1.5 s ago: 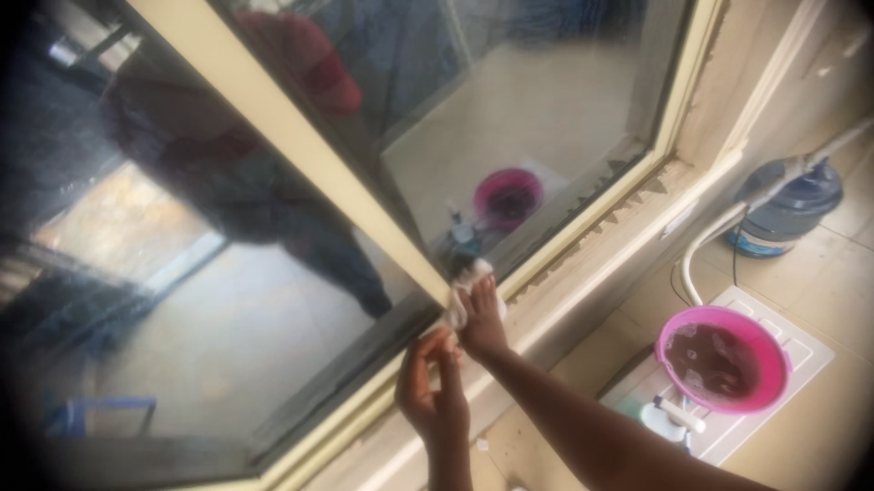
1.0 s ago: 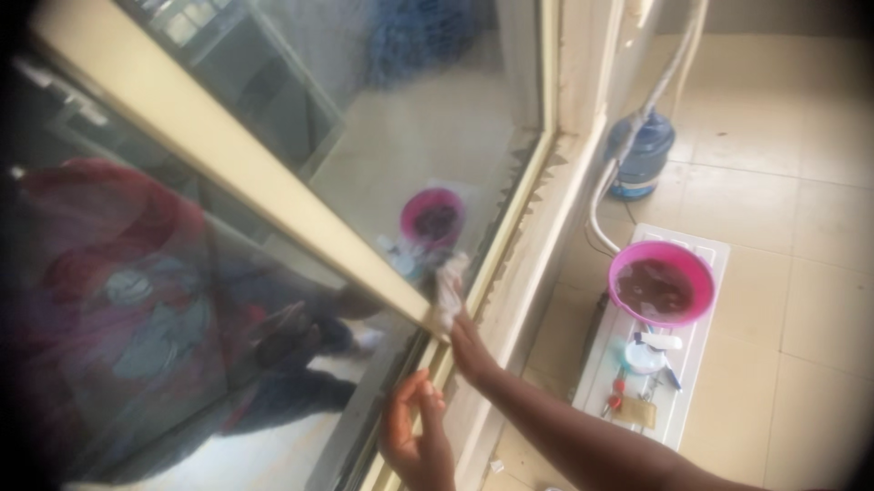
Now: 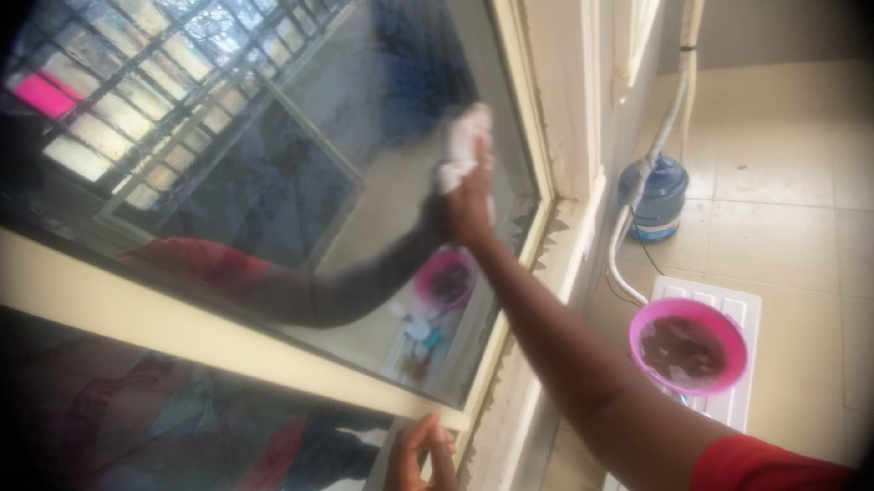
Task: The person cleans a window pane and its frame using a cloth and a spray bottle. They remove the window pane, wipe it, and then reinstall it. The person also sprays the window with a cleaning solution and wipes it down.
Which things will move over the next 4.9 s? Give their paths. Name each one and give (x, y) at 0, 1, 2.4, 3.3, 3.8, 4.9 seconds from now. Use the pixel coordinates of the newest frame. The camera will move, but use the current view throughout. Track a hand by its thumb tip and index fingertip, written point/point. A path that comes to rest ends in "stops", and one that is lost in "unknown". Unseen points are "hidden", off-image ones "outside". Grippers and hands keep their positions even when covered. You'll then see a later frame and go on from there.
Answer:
white cleaning cloth: (464, 147) (527, 369) (496, 283) (467, 321) (471, 341) (471, 383)
left hand: (437, 433)/(434, 418) (554, 384)/(543, 366) (436, 476)/(414, 450) (437, 482)/(424, 458) (436, 483)/(422, 458) (464, 443)/(454, 432)
right hand: (448, 176)/(467, 137) (586, 358)/(559, 357) (498, 297)/(512, 274) (452, 343)/(479, 317) (465, 352)/(478, 332) (478, 375)/(475, 378)

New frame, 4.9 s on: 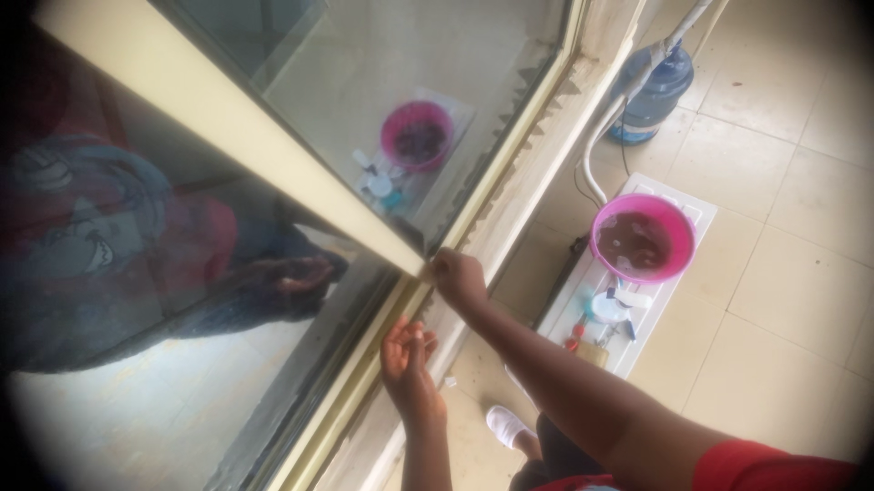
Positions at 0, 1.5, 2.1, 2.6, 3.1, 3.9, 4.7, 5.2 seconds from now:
white cleaning cloth: (429, 273) (442, 256) (454, 283) (441, 284) (435, 284) (442, 301) (410, 279) (414, 278)
left hand: (419, 334)/(408, 322) (420, 345)/(414, 335) (419, 346)/(414, 336) (404, 355)/(399, 346) (400, 360)/(399, 350) (427, 306)/(432, 296) (404, 278)/(398, 279) (400, 280)/(398, 277)
right hand: (438, 265)/(434, 268) (442, 243)/(441, 242) (445, 265)/(444, 263) (438, 274)/(444, 272) (431, 266)/(439, 265) (458, 341)/(455, 331) (517, 309)/(515, 304) (515, 301)/(515, 296)

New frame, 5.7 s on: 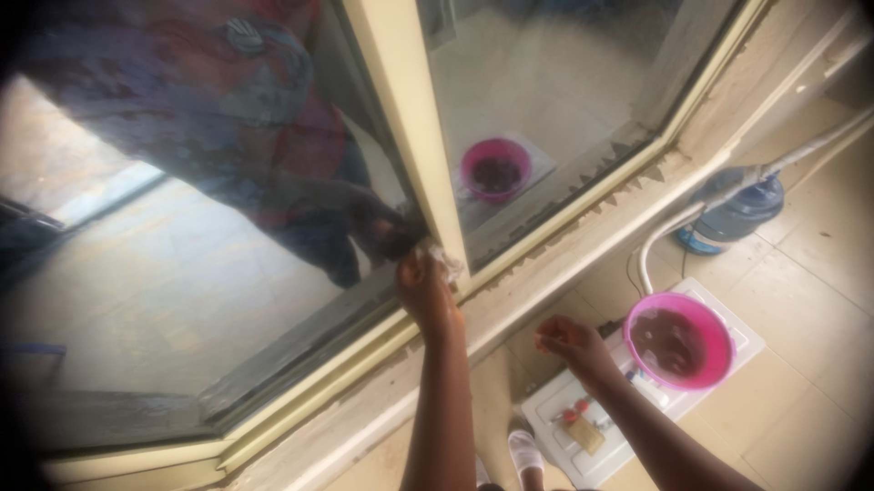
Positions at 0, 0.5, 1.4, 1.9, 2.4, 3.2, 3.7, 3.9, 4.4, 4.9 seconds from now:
white cleaning cloth: (440, 262) (431, 219) hidden hidden outside (588, 310) (611, 386) (639, 411) (792, 409) hidden
left hand: (431, 253)/(428, 246) (437, 215)/(407, 198) unknown
right hand: (539, 340)/(539, 338) (539, 322)/(537, 323) (515, 264)/(523, 267) unknown

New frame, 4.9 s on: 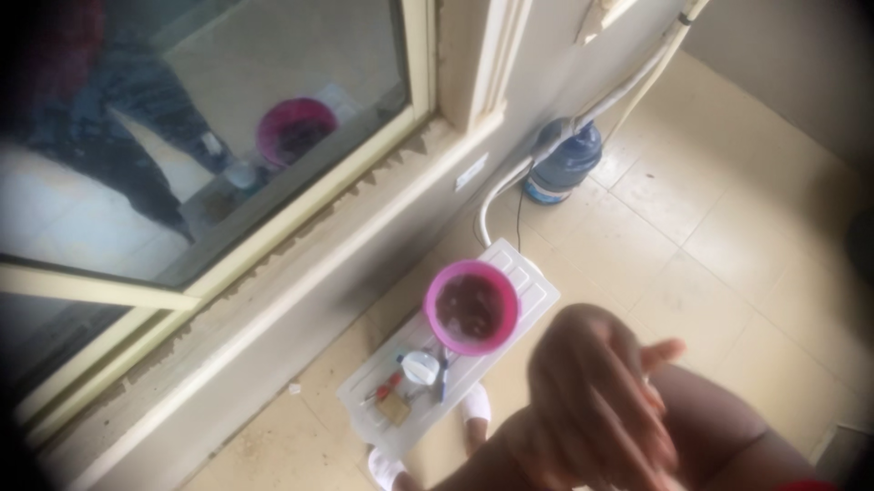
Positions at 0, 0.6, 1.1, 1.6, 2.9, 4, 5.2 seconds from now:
white cleaning cloth: hidden hidden hidden hidden (454, 265) (348, 381) (325, 270)
left hand: (595, 406)/(616, 381) (527, 286)/(518, 285) (492, 289)/(492, 265) (503, 287)/(490, 283) (472, 278)/(464, 275) (343, 387)/(348, 361) (241, 317)/(270, 301)
right hand: (592, 371)/(553, 421) (476, 241)/(470, 254) (488, 243)/(481, 254) (498, 253)/(497, 258) (482, 281)/(477, 294) (367, 361)/(357, 364) (331, 255)/(343, 247)

